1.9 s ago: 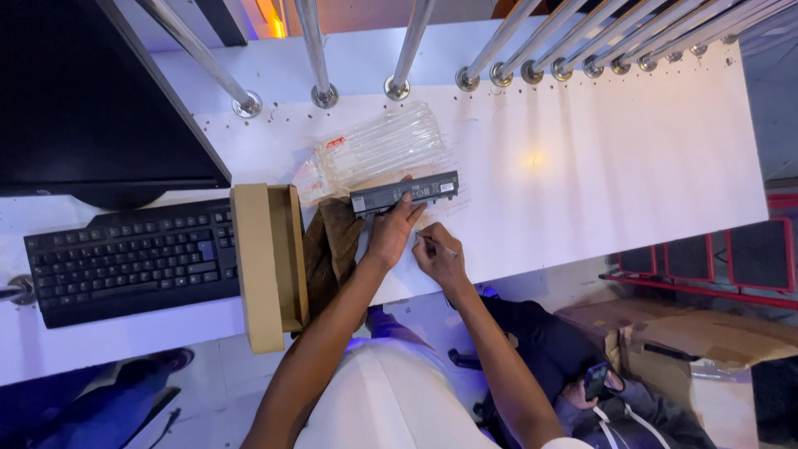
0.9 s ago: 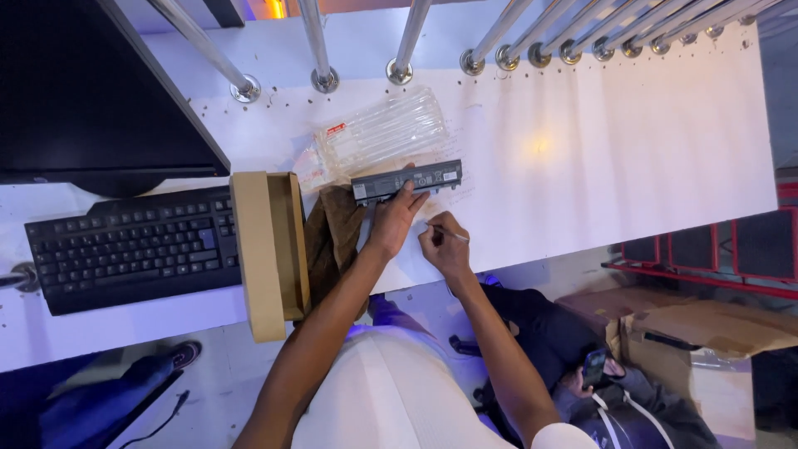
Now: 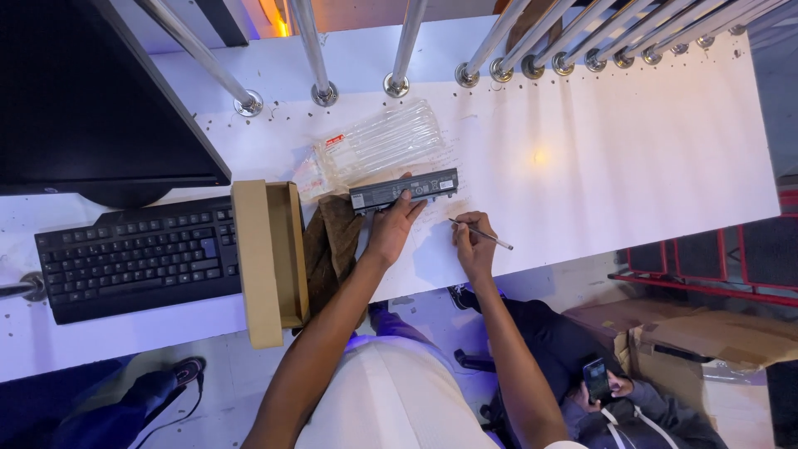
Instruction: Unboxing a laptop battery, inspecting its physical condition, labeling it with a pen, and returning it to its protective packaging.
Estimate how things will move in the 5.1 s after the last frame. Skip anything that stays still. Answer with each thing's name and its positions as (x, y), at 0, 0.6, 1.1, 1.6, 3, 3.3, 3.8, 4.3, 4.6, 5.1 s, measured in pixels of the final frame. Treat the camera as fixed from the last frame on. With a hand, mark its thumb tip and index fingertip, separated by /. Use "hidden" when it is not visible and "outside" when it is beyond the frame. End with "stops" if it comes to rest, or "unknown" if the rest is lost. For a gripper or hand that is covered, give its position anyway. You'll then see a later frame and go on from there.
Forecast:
slim pen: (480, 233) (480, 236) (478, 232) (477, 233) (483, 221) (475, 222) (475, 223) (475, 219) (476, 223) (490, 215)
left hand: (405, 184)/(416, 186) (410, 190)/(417, 185) (415, 198)/(408, 174) stops

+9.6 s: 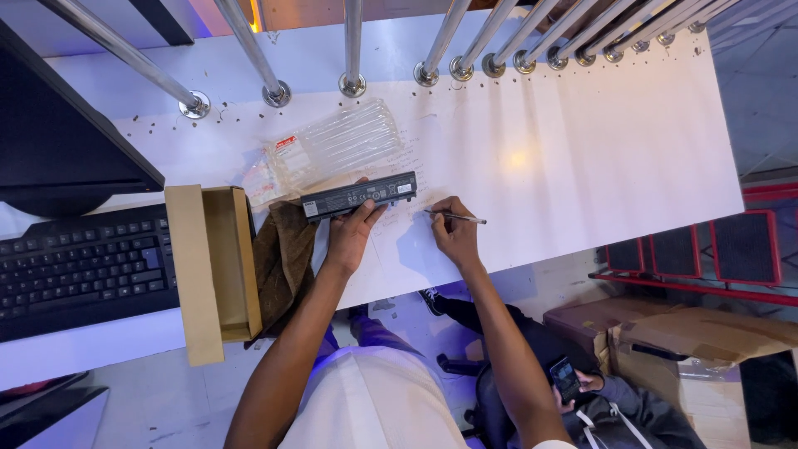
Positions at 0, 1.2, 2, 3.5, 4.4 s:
black laptop battery: (359, 196) (359, 195) (359, 198) (359, 197) (429, 241)
slim pen: (455, 216) (453, 217) (458, 219) (467, 214) (479, 278)
clear air-cushion sleeve: (330, 148) (330, 148) (330, 148) (330, 148) (326, 168)
left hand: (370, 203)/(363, 180) (372, 204)/(364, 180) (370, 203)/(364, 180) (370, 202)/(364, 183) (348, 199)/(319, 152)
right hand: (438, 215)/(434, 213) (437, 218)/(436, 217) (441, 217)/(440, 215) (448, 213)/(447, 212) (457, 257)/(456, 255)

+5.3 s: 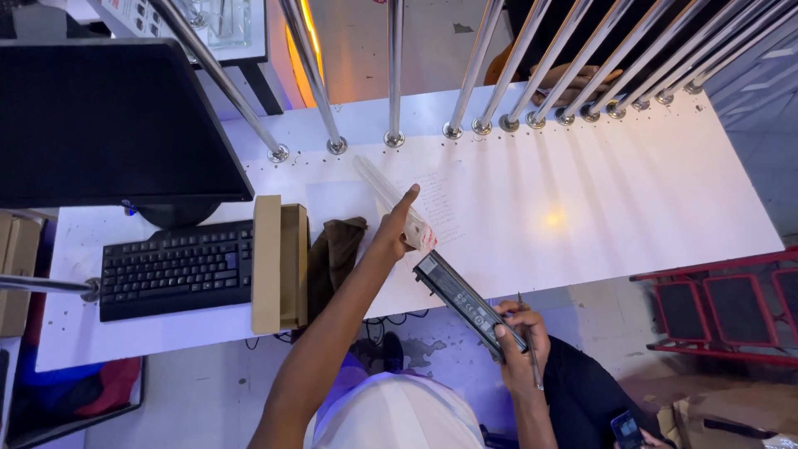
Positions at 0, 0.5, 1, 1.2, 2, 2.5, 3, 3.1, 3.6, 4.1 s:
black laptop battery: (470, 307) (455, 288) (449, 265) (451, 265) (444, 264) hidden hidden hidden hidden hidden
slim pen: (530, 343) (503, 345) (485, 316) (484, 314) (480, 306) (494, 295) (473, 266) (480, 255) (450, 259) (458, 214)
clear air-cushion sleeve: (394, 206) (389, 219) (414, 225) (427, 241) (428, 249) (441, 252) (444, 253) (448, 234) (422, 225) (430, 222)
left hand: (416, 186)/(417, 207) (414, 205)/(408, 224) (438, 218)/(432, 240) (449, 223)/(452, 246) (427, 236)/(454, 253) (429, 229)/(454, 245) (414, 224)/(457, 254) (413, 229)/(431, 258) (413, 231)/(416, 200) (425, 233)/(422, 211)
right hand: (499, 326)/(507, 323) (484, 322)/(490, 331) (462, 292)/(474, 307) (443, 281)/(474, 293) (448, 278)/(464, 288) (450, 276)/(480, 269) (437, 275)/(449, 242) (446, 242)/(451, 232) (429, 245)/(429, 237) (425, 234)/(446, 207)

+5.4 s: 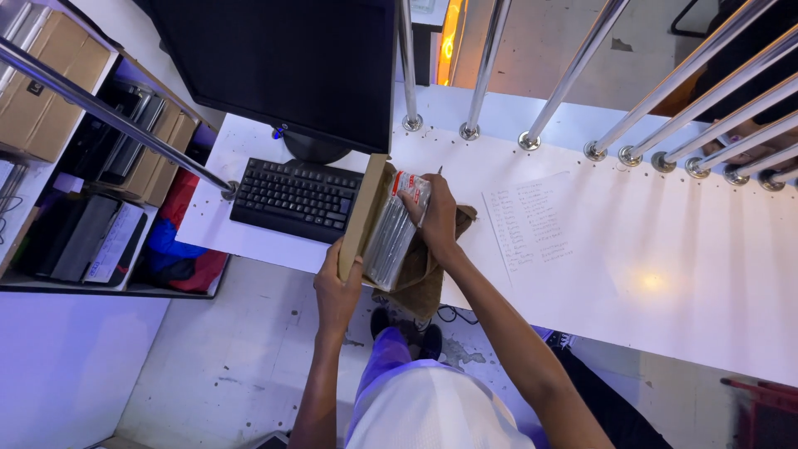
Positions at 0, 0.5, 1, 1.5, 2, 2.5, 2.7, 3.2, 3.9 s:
slim pen: (436, 177) (423, 165) (426, 185) (394, 229) (249, 264) (243, 268) (241, 269) (236, 273) (300, 266)
clear air-cushion sleeve: (395, 231) (391, 234) (400, 238) (326, 275) (209, 325) (133, 351) hidden hidden hidden
brown cardboard battery box: (374, 224) (376, 227) (386, 229) (315, 274) (204, 326) (137, 348) (115, 348) (172, 304) (247, 248)
left hand: (356, 259)/(347, 238) (365, 262)/(346, 235) (388, 287)/(348, 256) (290, 323)/(272, 285) (158, 360)/(147, 344) (92, 386)/(84, 371) (50, 404)/(49, 381) (85, 327)/(122, 312) (180, 232)/(202, 233)
right hand: (397, 194)/(423, 179) (392, 193)/(412, 170) (403, 189)/(416, 179) (356, 231)/(372, 215) (218, 279)/(220, 262) (141, 296)/(139, 290) (148, 285)/(139, 290) (215, 241)/(211, 263) (286, 236)/(286, 236)

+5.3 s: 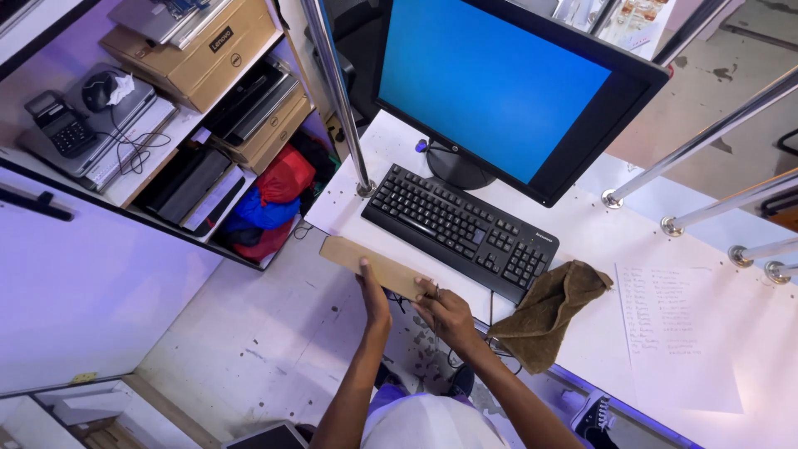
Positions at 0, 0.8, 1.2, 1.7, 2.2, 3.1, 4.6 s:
slim pen: (435, 306) (617, 338) (288, 325) (186, 331) (181, 325) (173, 315) (79, 375)
brown cardboard battery box: (378, 268) (314, 294) (253, 271) (178, 318) (191, 328) (192, 331) (120, 374)
brown cloth: (550, 313) (569, 302) (262, 293) (156, 318) (159, 281) (170, 282) (79, 388)
left hand: (363, 248)/(353, 257) (278, 302)/(304, 280) (286, 299)/(276, 279) (163, 327)/(141, 310) (160, 320)/(141, 306) (177, 330)/(142, 312) (129, 383)/(141, 356)
right hand: (416, 302)/(419, 300) (574, 315)/(608, 320) (285, 327)/(295, 314) (158, 354)/(166, 341) (129, 248)/(141, 253) (156, 305)/(150, 287) (34, 385)/(38, 381)

